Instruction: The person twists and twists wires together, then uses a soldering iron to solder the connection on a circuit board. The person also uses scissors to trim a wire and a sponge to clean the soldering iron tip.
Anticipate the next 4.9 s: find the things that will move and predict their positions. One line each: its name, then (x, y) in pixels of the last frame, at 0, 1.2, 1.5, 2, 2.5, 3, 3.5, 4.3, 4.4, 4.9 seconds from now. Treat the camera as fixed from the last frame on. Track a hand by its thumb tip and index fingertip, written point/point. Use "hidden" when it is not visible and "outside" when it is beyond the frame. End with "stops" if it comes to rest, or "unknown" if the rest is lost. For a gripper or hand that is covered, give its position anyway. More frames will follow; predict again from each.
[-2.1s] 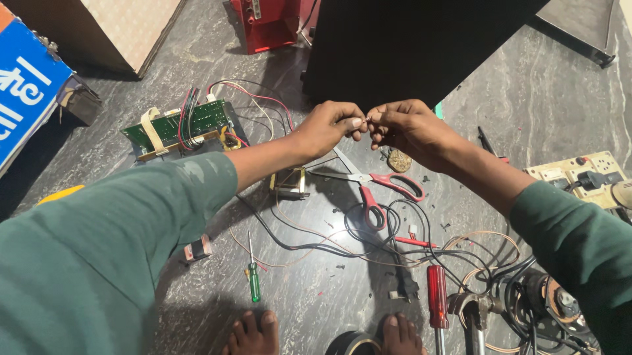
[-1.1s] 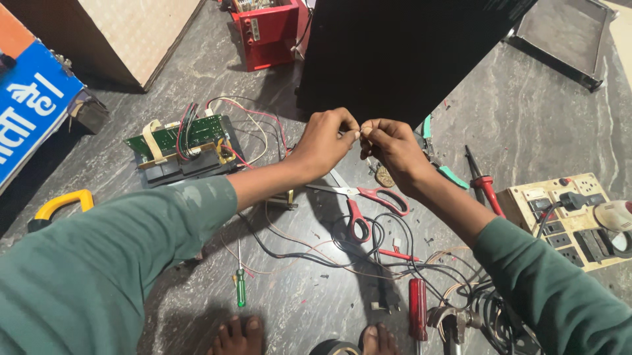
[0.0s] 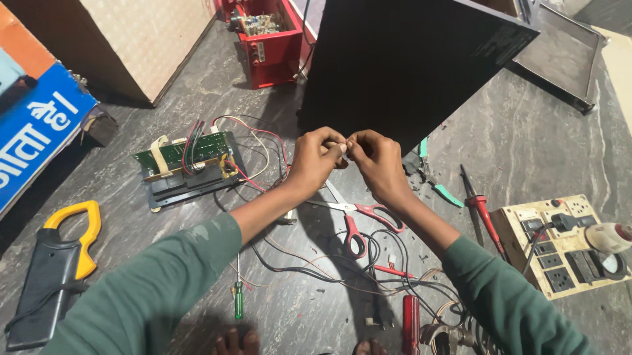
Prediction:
thin red wires: (347, 145) (342, 145) (341, 144) (334, 131) (322, 133) (326, 126) (336, 126) (334, 114) stops
left hand: (343, 145)/(343, 146) (335, 142)/(338, 142) (336, 139)/(338, 141) (328, 127)/(330, 128) (318, 126)/(322, 128) (323, 128)/(326, 126) (332, 121)/(336, 123) (328, 110)/(333, 113) (328, 110)/(332, 113) (324, 109)/(328, 111)
right hand: (352, 143)/(352, 147) (347, 147)/(344, 147) (345, 144)/(343, 146) (338, 131)/(333, 127) (337, 164)/(331, 149) (345, 229)/(364, 200) (335, 125)/(333, 121) (337, 113)/(334, 104) (337, 113)/(333, 105) (331, 112)/(330, 106)

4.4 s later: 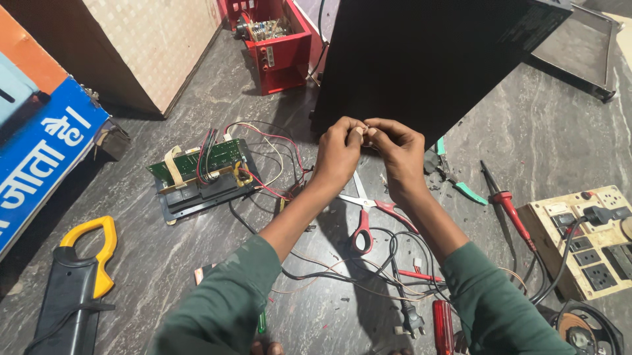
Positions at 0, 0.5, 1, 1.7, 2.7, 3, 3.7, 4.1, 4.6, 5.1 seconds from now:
thin red wires: (365, 129) (362, 129) (359, 130) (360, 134) (378, 130) (376, 133) (374, 141) (371, 132) stops
left hand: (360, 127)/(362, 129) (356, 126)/(359, 128) (354, 127)/(356, 128) (356, 133)/(355, 133) (372, 134)/(368, 133) (367, 134)/(363, 134) (369, 142)/(363, 145) (367, 133)/(363, 139) (365, 128)/(366, 135) (367, 128)/(366, 136)
right hand: (370, 130)/(365, 123) (365, 129)/(363, 124) (362, 127)/(359, 123) (363, 135)/(365, 129) (388, 127)/(382, 132) (386, 127)/(373, 132) (380, 138)/(380, 135) (379, 131)/(373, 132) (378, 125)/(371, 128) (384, 124)/(379, 128)

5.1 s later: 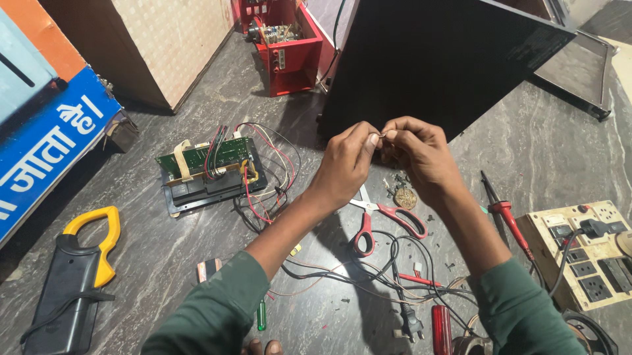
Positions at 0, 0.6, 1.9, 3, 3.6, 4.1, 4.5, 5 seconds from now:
thin red wires: (381, 136) (383, 134) (373, 129) stops
left hand: (375, 133)/(373, 141) (376, 139)/(379, 132) (367, 130)/(372, 123) (371, 124)/(370, 126) (367, 120)/(372, 111) (371, 122)/(369, 126) (377, 128)/(379, 118) (371, 122)/(370, 123)
right hand: (391, 130)/(386, 134) (391, 128)/(384, 139) (384, 123)/(376, 133) (380, 122)/(376, 131) (384, 123)/(375, 128) (385, 123)/(378, 129) (390, 119)/(383, 128) (385, 123)/(377, 133)

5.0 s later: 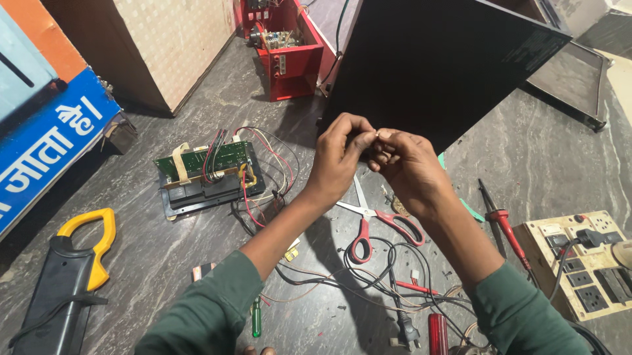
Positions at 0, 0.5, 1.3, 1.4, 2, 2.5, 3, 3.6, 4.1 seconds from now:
thin red wires: (376, 134) (378, 140) (373, 138) (371, 137) (372, 145) (372, 143) (376, 143) (375, 149) (359, 149)
left hand: (370, 130)/(369, 131) (372, 138)/(372, 140) (369, 138)/(368, 139) (368, 137)/(366, 137) (368, 143)/(374, 139) (367, 140)/(368, 140) (373, 146)/(370, 139) (372, 148)/(370, 147) (358, 152)/(358, 150)
right hand: (384, 132)/(375, 141) (387, 135)/(379, 141) (383, 132)/(374, 140) (380, 135)/(371, 144) (376, 145)/(379, 152) (378, 140)/(380, 151) (384, 139)/(377, 150) (381, 149)/(377, 156) (365, 247)/(387, 218)

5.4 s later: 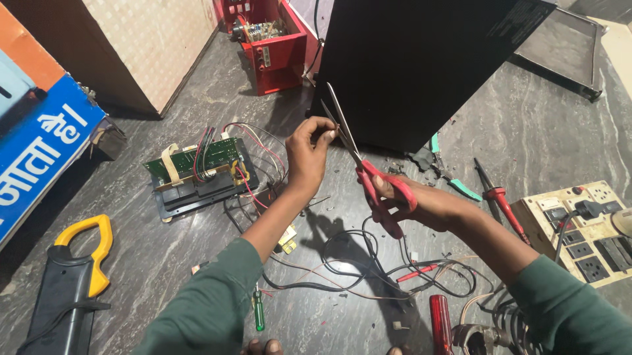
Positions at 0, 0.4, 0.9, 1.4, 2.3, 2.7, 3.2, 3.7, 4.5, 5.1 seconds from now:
red-handled scissors: (362, 166) (355, 166) (361, 162) (378, 163) (377, 192) stops
thin red wires: (335, 131) (332, 131) (329, 127) (332, 124) (343, 151) (335, 179) (344, 188) (348, 174) (353, 173) (354, 173)
left hand: (333, 131)/(331, 126) (330, 130)/(331, 126) (329, 127)/(329, 122) (333, 121)/(333, 118) (343, 155)/(345, 144) (345, 168)/(354, 163) (350, 170)/(357, 165) (354, 155)/(359, 156) (359, 155)/(362, 156) (363, 153)/(367, 157)
right hand: (379, 176)/(370, 198) (368, 170)/(357, 193) (371, 176)/(366, 194) (378, 190)/(386, 197) (351, 159)/(347, 150) (355, 158)/(357, 156) (362, 164)/(362, 160) (370, 153)/(371, 152) (369, 153)/(373, 153) (374, 155)/(378, 155)

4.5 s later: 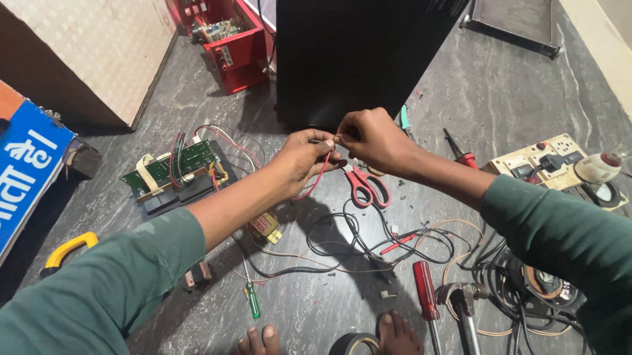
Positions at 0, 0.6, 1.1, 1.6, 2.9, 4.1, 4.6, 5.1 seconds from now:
thin red wires: (327, 159) (328, 158) (328, 155) (327, 149) (347, 142) (335, 143) (316, 181) (311, 200)
black power cord: (346, 242) (346, 242) (346, 242) (346, 242) (346, 242) (346, 242) (346, 242) (329, 251)
left hand: (331, 140)/(334, 141) (335, 138)/(339, 141) (332, 139)/(336, 142) (332, 129)/(336, 131) (347, 140)/(346, 140) (334, 142)/(334, 143) (314, 181)/(316, 176) (310, 209)/(309, 204)
right hand: (338, 138)/(342, 137) (343, 139)/(347, 138) (339, 136)/(342, 137) (340, 129)/(338, 137) (354, 136)/(357, 149) (351, 144)/(355, 143) (376, 207)/(373, 204) (319, 215)/(318, 210)

